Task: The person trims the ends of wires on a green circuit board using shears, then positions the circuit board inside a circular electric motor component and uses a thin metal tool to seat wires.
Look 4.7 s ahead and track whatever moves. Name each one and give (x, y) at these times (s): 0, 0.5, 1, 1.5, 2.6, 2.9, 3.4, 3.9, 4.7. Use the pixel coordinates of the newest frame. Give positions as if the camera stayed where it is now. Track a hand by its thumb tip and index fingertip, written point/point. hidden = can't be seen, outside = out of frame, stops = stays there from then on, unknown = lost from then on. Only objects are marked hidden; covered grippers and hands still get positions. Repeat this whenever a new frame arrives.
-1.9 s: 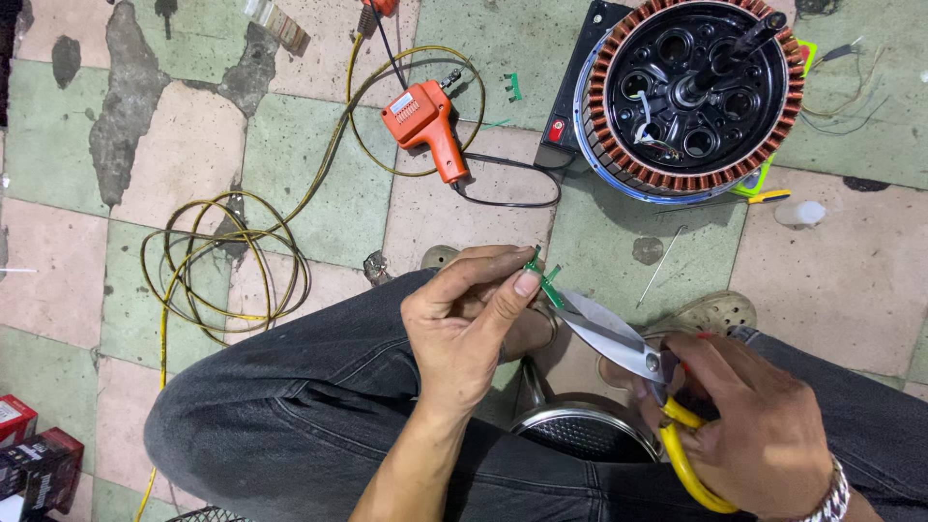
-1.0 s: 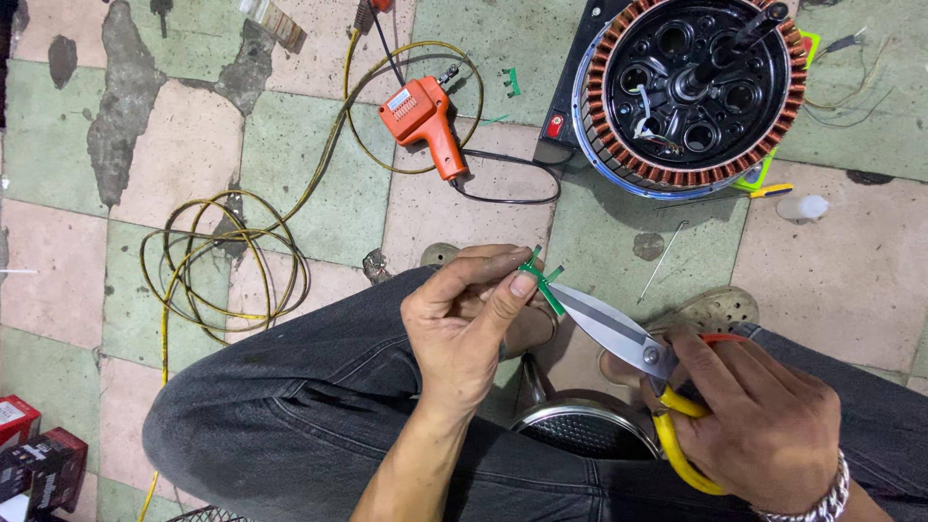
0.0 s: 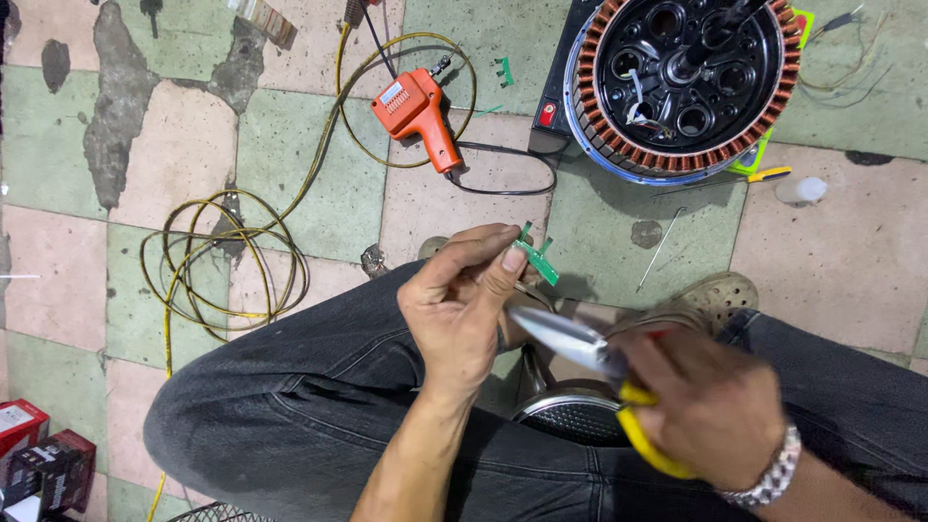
shears with yellow and orange handles: (609, 360) (702, 243) (659, 212) (654, 209) (653, 335) (651, 336) (650, 335) (650, 332) (639, 332)
green circuit board strip: (538, 262) (550, 287) (558, 299) (563, 302) (539, 276) stops
left hand: (515, 261)/(509, 237) (526, 274)/(531, 250) (540, 286)/(538, 267) (543, 288)/(544, 270) (514, 270)/(509, 252) (518, 271)/(511, 251) stops
right hand: (624, 378)/(627, 338) (618, 295)/(637, 255) (578, 292)/(604, 239) (586, 293)/(608, 240) (650, 366)/(677, 324) (649, 368)/(674, 313) (670, 368)/(674, 307) (669, 373)/(674, 317) (650, 359)/(661, 314)

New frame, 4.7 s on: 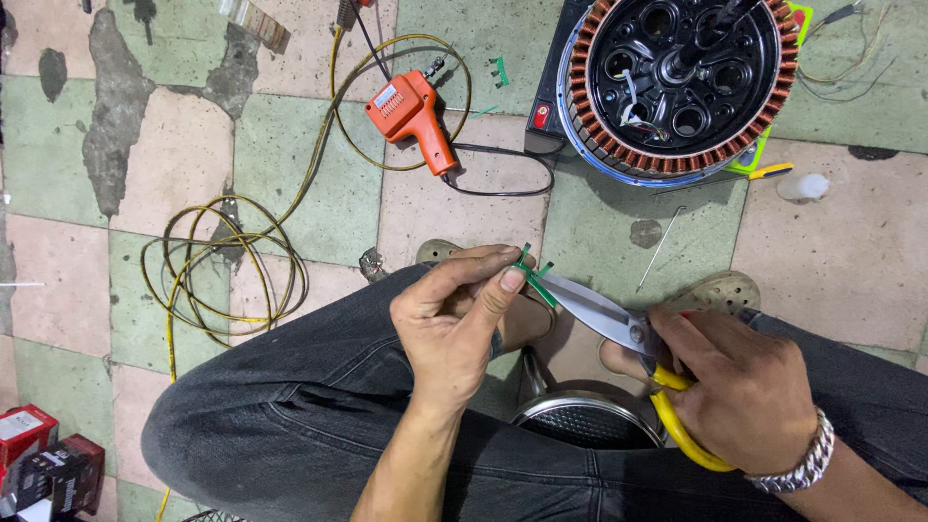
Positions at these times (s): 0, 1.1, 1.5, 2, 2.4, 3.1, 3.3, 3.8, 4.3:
shears with yellow and orange handles: (639, 335) (681, 259) (682, 261) (683, 299) (667, 312) (664, 296) (651, 288) (628, 299) (579, 268)
green circuit board strip: (536, 284) (578, 297) (589, 310) (587, 311) (593, 316) (594, 313) (596, 314) (581, 308) (557, 260)
left hand: (515, 279)/(511, 258) (564, 307)/(563, 264) (575, 327)/(580, 301) (593, 331)/(591, 305) (579, 305)/(579, 309) (581, 303)/(575, 291) (585, 311)/(577, 296) (574, 294)/(576, 293) (536, 258)/(540, 255)
right hand: (651, 363)/(661, 317) (606, 297)/(620, 263) (612, 304)/(622, 273) (618, 312)/(640, 274) (609, 325)/(626, 286) (610, 317)/(623, 287) (611, 317)/(623, 290) (602, 311)/(611, 287) (576, 282)/(583, 266)

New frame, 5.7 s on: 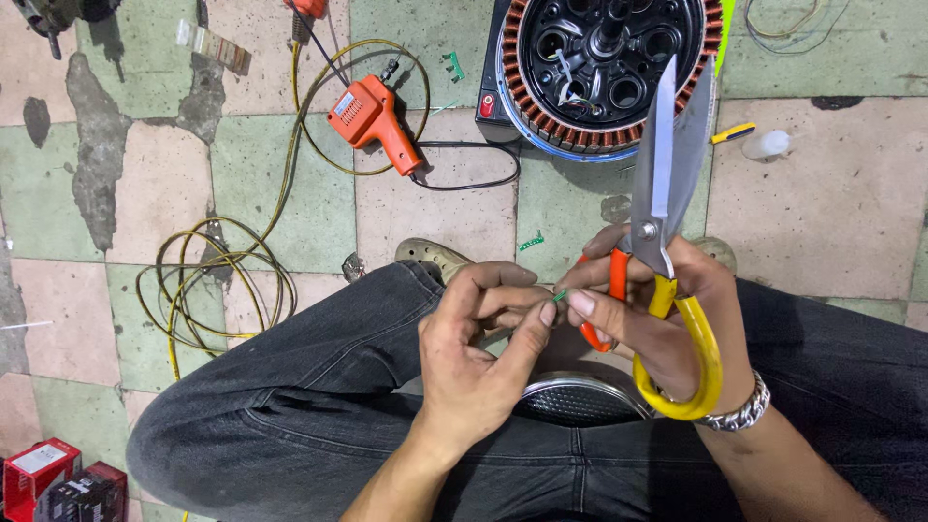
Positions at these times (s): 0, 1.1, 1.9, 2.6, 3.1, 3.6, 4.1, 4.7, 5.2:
shears with yellow and orange handles: (650, 233) (641, 239) (632, 229) (652, 246) (636, 252) (636, 352) (628, 350) (628, 349) (630, 369)
tiny green circuit board fragment: (560, 296) (555, 299) (562, 306) (565, 310) (561, 304) (512, 287) (502, 286) stops
left hand: (547, 309)/(529, 276) (546, 310)/(523, 290) (556, 326)/(548, 283) (545, 319)/(558, 324) (553, 318)/(553, 306) (506, 297)/(511, 296) (499, 296)/(502, 294) (500, 298)/(502, 290) (498, 299)/(493, 299)
right hand: (584, 299)/(594, 259) (574, 308)/(588, 268) (582, 314)/(586, 266) (591, 315)/(594, 261) (577, 313)/(587, 265) (608, 366)/(626, 333) (606, 383)/(630, 335) (612, 387)/(633, 330) (627, 388)/(636, 364)

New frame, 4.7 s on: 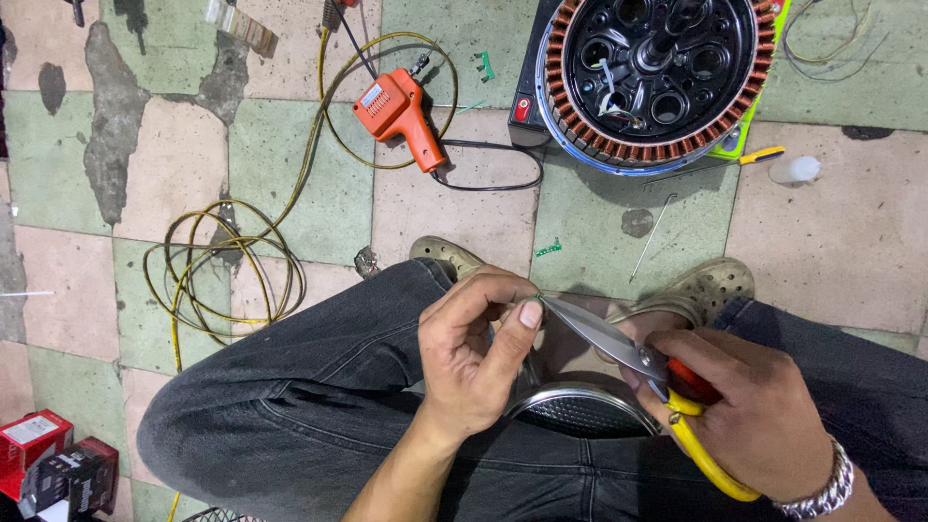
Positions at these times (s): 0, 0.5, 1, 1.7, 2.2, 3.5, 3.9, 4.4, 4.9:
shears with yellow and orange handles: (648, 364) (643, 383) (653, 397) (648, 385) (646, 380) (641, 401) stops
tiny green circuit board fragment: (536, 297) (537, 298) (536, 312) (530, 332) (531, 332) (522, 332) (524, 334) (524, 333) (534, 327)
left hand: (535, 308)/(535, 299) (532, 309)/(526, 308) (528, 322)/(531, 322) (509, 331)/(526, 341) (512, 335)/(523, 343) (515, 340)/(507, 329) (519, 339)/(510, 327) (522, 339)/(512, 329) (532, 341)/(521, 337)
right hand: (630, 401)/(654, 346) (640, 401)/(650, 378) (636, 411)/(652, 391) (665, 406)/(659, 362) (649, 401)/(661, 360) (626, 415)/(643, 394) (623, 418)/(640, 397) (625, 426)/(644, 396) (641, 426)/(652, 402)

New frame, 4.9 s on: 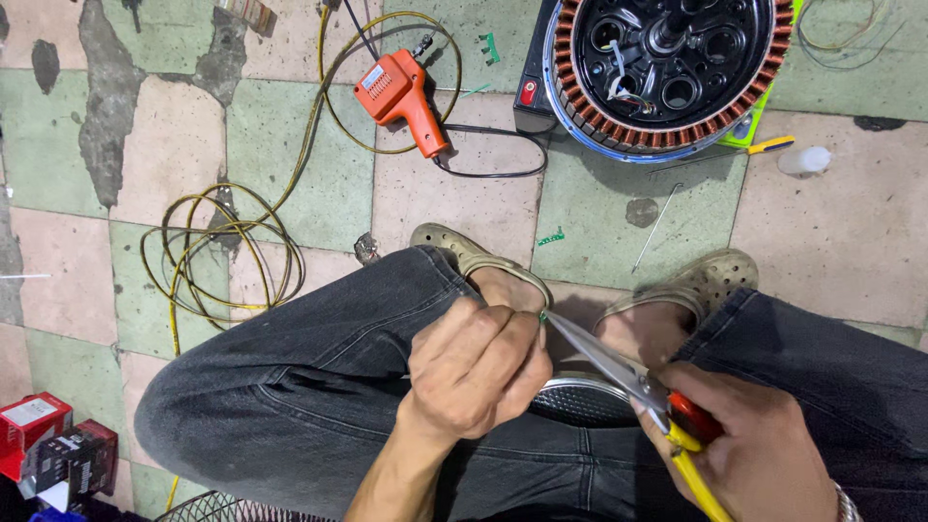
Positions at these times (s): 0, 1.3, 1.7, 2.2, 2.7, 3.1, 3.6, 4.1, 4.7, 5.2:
shears with yellow and orange handles: (648, 391) (645, 397) (684, 304) (679, 311) (681, 269) (672, 266) (684, 273) (684, 281) (645, 406) (651, 405)
tiny green circuit board fragment: (544, 316) (539, 324) (568, 321) (566, 316) (573, 339) (578, 347) (576, 348) (575, 335) (536, 307) (534, 310)
left hand: (541, 330)/(531, 325) (520, 326)/(532, 338) (549, 332)/(560, 344) (553, 329)/(551, 318) (549, 349)/(551, 326) (558, 354)/(557, 331) (569, 348)/(564, 325) (569, 340)/(567, 319) (531, 324)/(539, 314) (529, 323)/(531, 314)
right hand: (645, 417)/(656, 393) (622, 426)/(628, 403) (593, 347)/(619, 292) (593, 336)/(621, 288) (606, 336)/(618, 283) (606, 347)/(610, 288) (605, 342)/(615, 294) (596, 344)/(618, 290) (656, 447)/(642, 469) (657, 439)/(650, 466)

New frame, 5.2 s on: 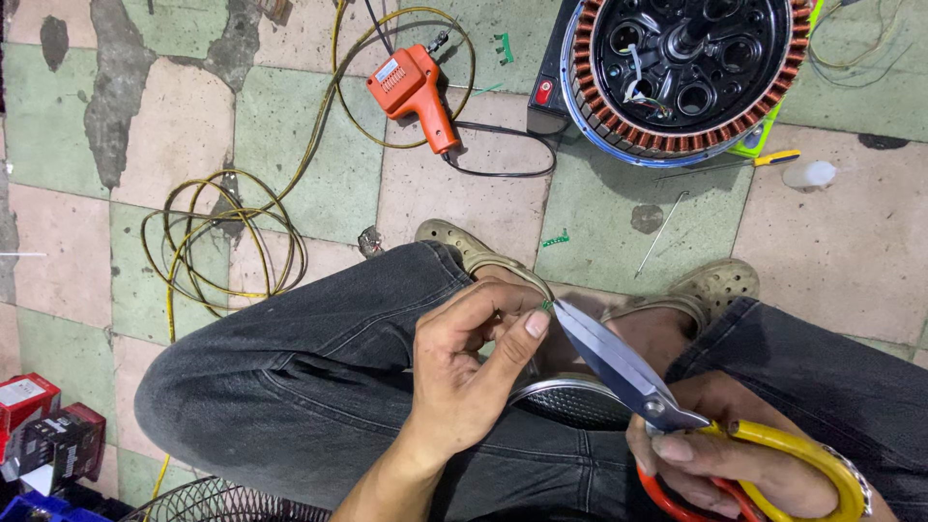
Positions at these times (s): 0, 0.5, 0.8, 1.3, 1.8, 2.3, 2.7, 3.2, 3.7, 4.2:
shears with yellow and orange handles: (655, 407) (657, 404) (654, 401) (645, 408) (660, 385) (710, 384) stops
tiny green circuit board fragment: (547, 306) (547, 305) (544, 306) (542, 311) (544, 310) (560, 348) stops
left hand: (542, 318)/(544, 310) (544, 317)/(543, 311) (541, 317)/(543, 311) (538, 321)/(542, 308) (537, 327)/(544, 326) (543, 357)/(552, 356) stops
right hand: (662, 440)/(652, 468) (662, 437)/(664, 464) (661, 432)/(662, 461) (646, 442)/(664, 470) (640, 412)/(650, 388) (723, 421)/(731, 357) (732, 422)/(737, 359) (727, 414)/(736, 354) (731, 423)/(735, 350) (753, 438)/(742, 383)

